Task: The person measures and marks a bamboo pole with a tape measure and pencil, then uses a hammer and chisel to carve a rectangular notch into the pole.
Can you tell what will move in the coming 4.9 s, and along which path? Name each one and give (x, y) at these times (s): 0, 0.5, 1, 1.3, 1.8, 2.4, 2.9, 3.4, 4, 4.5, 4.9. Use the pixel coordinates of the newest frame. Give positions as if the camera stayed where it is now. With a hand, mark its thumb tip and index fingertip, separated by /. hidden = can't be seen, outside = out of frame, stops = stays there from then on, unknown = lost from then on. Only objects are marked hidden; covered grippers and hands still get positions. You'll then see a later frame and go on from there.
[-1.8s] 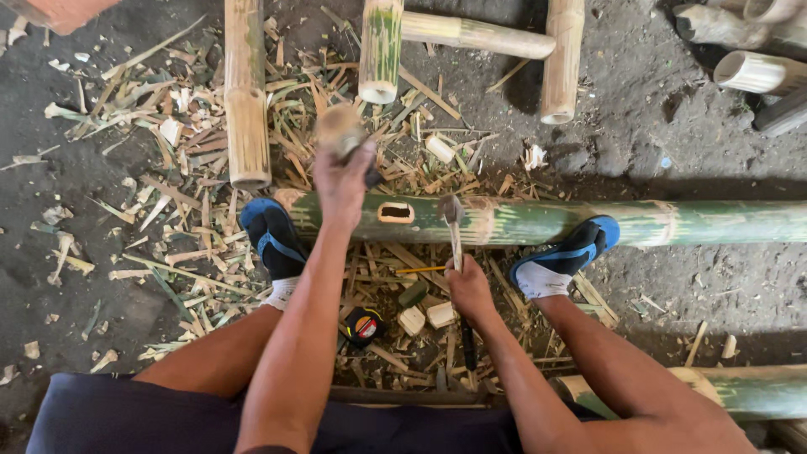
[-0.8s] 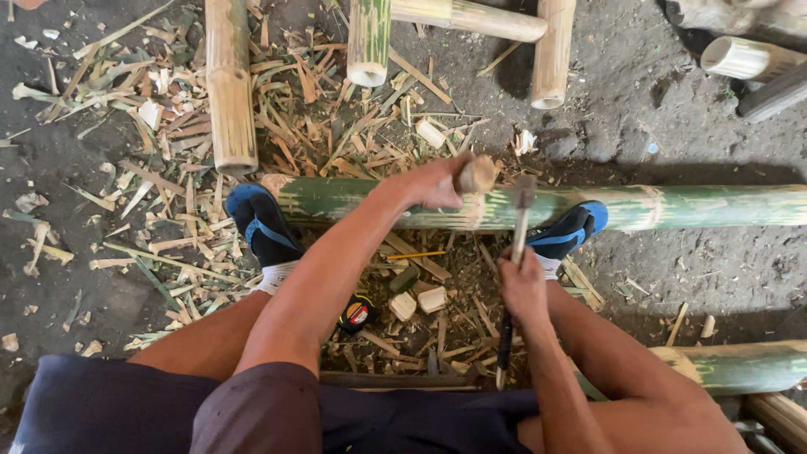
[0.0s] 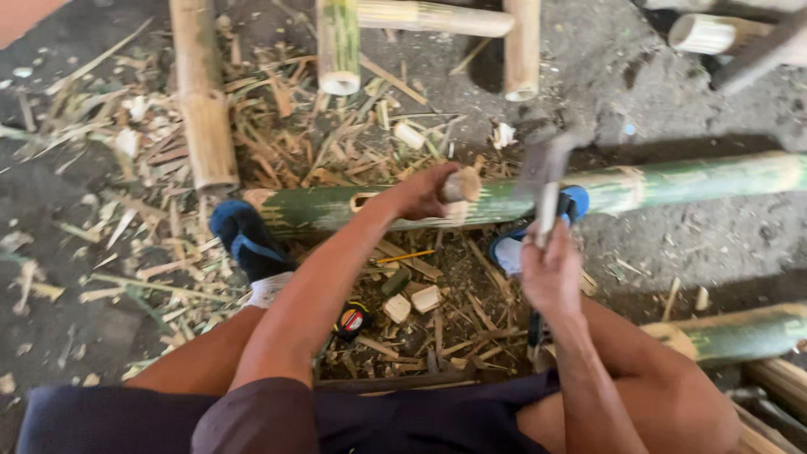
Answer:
claw hammer: (543, 227) (563, 228) (573, 216) (486, 240) (481, 244) (473, 240) (481, 245) (443, 221) (418, 107) (398, 123) outside
wooden-handled chisel: (454, 189) (451, 199) (450, 198) (452, 194) (449, 200) (432, 217) (386, 181) (353, 135) (359, 125) (354, 126) (349, 128)
left hand: (452, 216)/(465, 178) (441, 223)/(457, 194) (442, 222)/(455, 195) (443, 223)/(453, 199) (436, 227)/(450, 201) (432, 233)/(441, 204) (397, 166)/(381, 146) (377, 128)/(364, 108) (375, 131)/(367, 113) (374, 131)/(353, 106) (368, 134)/(360, 113)
right hand: (534, 242)/(535, 235) (566, 242)/(561, 230) (584, 231)/(580, 223) (498, 242)/(506, 233) (484, 254)/(495, 244) (470, 257)/(477, 248) (471, 252)/(476, 246) (435, 227)/(437, 220) (423, 137)/(426, 120) (411, 134)/(417, 118) (432, 56)/(426, 32)

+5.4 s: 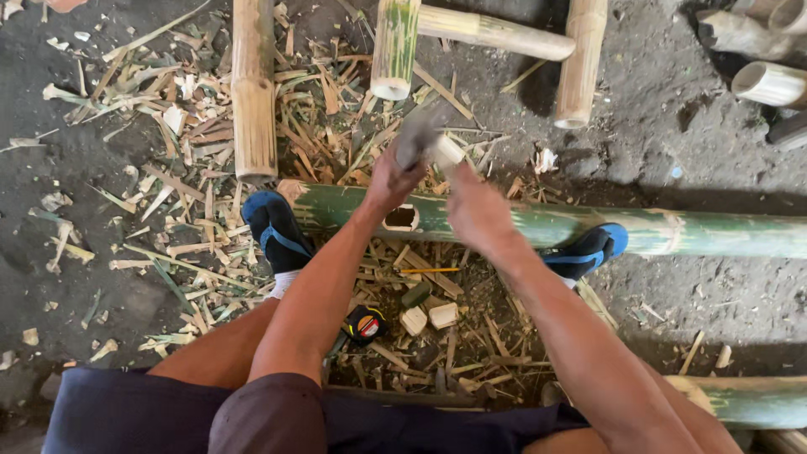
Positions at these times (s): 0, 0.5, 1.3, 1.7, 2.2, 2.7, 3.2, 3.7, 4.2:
claw hammer: (450, 161) (481, 212) (459, 183) (440, 186) (440, 190) (474, 224) (480, 212) (478, 200) (469, 202)
wooden-handled chisel: (405, 156) (414, 159) (407, 172) (398, 172) (398, 183) (421, 175) (408, 185) (400, 197) (398, 193)
left hand: (419, 177)/(415, 157) (432, 176)/(424, 146) (419, 179)/(417, 145) (416, 176)/(411, 158) (416, 193)/(412, 178) (437, 194)/(429, 159) (427, 197)/(415, 165) (418, 210)/(403, 175) (414, 211)/(406, 182)
right hand: (460, 195)/(465, 172) (479, 226)/(480, 218) (471, 202)/(476, 191) (450, 203)/(460, 180) (456, 217)/(465, 192) (471, 242)/(474, 230) (471, 235)/(475, 225) (461, 230)/(465, 212) (454, 229)/(462, 211)

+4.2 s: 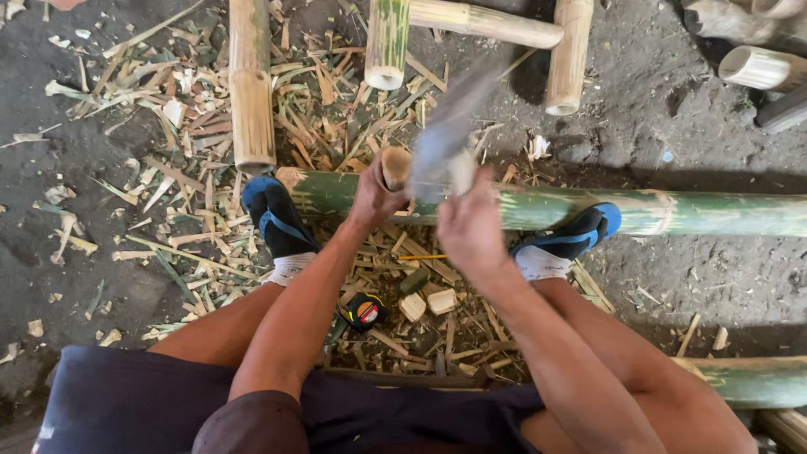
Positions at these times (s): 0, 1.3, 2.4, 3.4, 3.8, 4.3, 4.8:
claw hammer: (462, 174) (416, 197) (421, 201) (427, 194) (420, 177) (440, 164) (437, 205)
wooden-handled chisel: (395, 174) (379, 190) (386, 190) (365, 186) (373, 199) (369, 199) (357, 174)
left hand: (410, 191)/(402, 164) (402, 189)/(392, 172) (409, 190)/(405, 174) (381, 184)/(380, 174) (392, 190)/(379, 182) (401, 200)/(382, 184) (381, 185)/(360, 166)
right hand: (448, 200)/(456, 183) (431, 216)/(436, 204) (435, 234)/(442, 217) (440, 223)/(445, 212) (438, 207)/(442, 189) (443, 203)/(447, 187) (444, 232)/(449, 221)

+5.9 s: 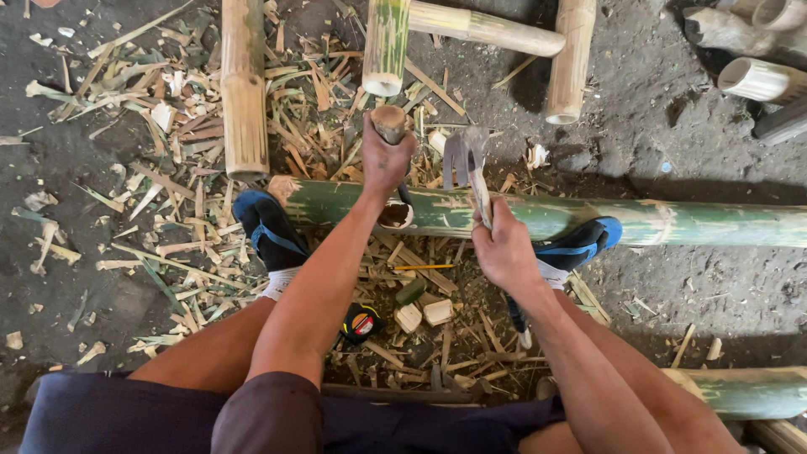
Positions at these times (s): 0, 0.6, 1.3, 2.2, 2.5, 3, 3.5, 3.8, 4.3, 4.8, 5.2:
claw hammer: (484, 208) (476, 111) (479, 128) (471, 195) (486, 200) (475, 180) (498, 212) (459, 186) (446, 220) (483, 228) (491, 226)
wooden-handled chisel: (392, 141) (418, 163) (419, 155) (374, 165) (380, 166) (386, 189) (408, 196) (408, 200) (390, 197) (390, 186) (394, 191)
left hand: (410, 137)/(394, 116) (435, 170)/(420, 144) (442, 168)/(428, 142) (392, 166)/(368, 147) (403, 161)/(390, 148) (415, 186)/(400, 172) (418, 190)/(418, 178) (427, 202)/(414, 176) (413, 207)/(399, 186) (417, 182)/(410, 169) (419, 192)/(415, 184)
right hand: (483, 224)/(481, 219) (491, 159)/(500, 142) (488, 162)/(493, 147) (471, 218)/(479, 205) (487, 220)/(491, 212) (480, 209)/(483, 194) (482, 222)/(492, 204) (482, 230)/(489, 219) (458, 255)/(466, 240) (483, 252)/(489, 239) (489, 250)/(497, 239)

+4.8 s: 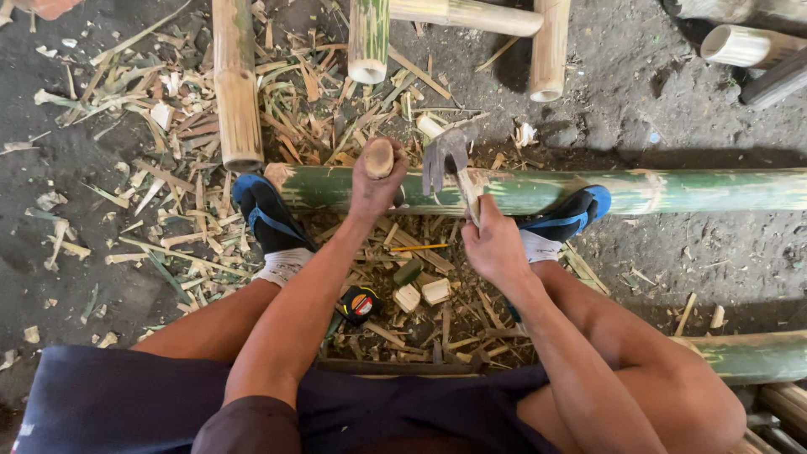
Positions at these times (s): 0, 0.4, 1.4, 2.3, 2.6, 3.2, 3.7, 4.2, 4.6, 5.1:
claw hammer: (470, 199) (476, 195) (449, 173) (446, 212) (464, 206) (466, 205) (453, 196) (440, 201) (437, 199) (442, 215)
wooden-handled chisel: (380, 165) (383, 170) (396, 189) (383, 179) (380, 178) (397, 177) (390, 177) (385, 188) (393, 194) (389, 194)
left hand: (405, 161)/(398, 147) (408, 170)/(403, 162) (418, 198)/(412, 179) (404, 188)/(396, 173) (407, 183)/(391, 162) (418, 181)/(414, 163) (415, 179)/(414, 163) (414, 188)/(411, 163) (418, 193)/(415, 178) (414, 192)/(414, 179)
right hand: (471, 223)/(477, 210) (476, 217)/(483, 207) (472, 213)/(478, 198) (454, 241)/(462, 224) (465, 235)/(473, 219) (468, 231)/(473, 218) (461, 224)/(471, 207) (454, 227)/(462, 213) (450, 221)/(459, 207) (451, 231)/(460, 219)

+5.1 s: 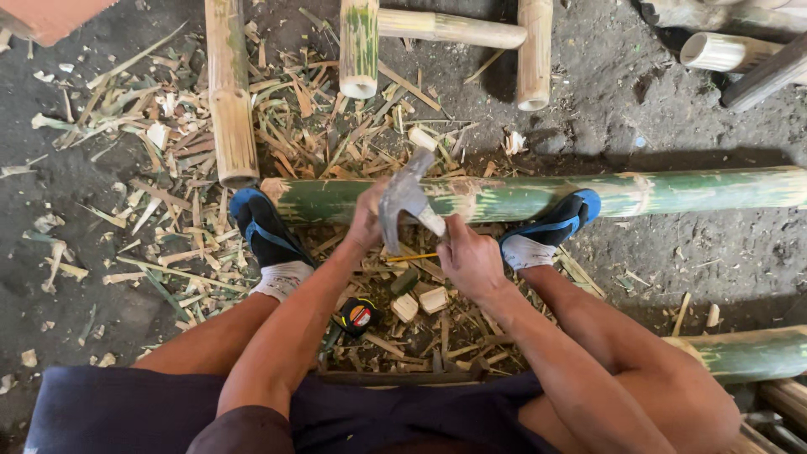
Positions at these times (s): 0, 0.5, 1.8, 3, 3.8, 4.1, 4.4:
claw hammer: (432, 223) (434, 232) (442, 219) (359, 183) (389, 190) (403, 182) (409, 183)
wooden-handled chisel: (381, 204) (383, 210) (339, 165) (332, 196) (359, 195) (374, 202) (384, 209)
left hand: (405, 201)/(405, 189) (394, 202)/(399, 189) (359, 149)/(335, 136) (352, 185)/(328, 171) (386, 179)/(370, 172) (396, 188)/(387, 178) (405, 210)/(393, 195)
right hand: (443, 240)/(451, 227) (443, 240)/(449, 227) (444, 240)/(449, 226) (387, 196)/(386, 179) (408, 200)/(408, 188) (415, 201)/(418, 179) (430, 213)/(433, 192)

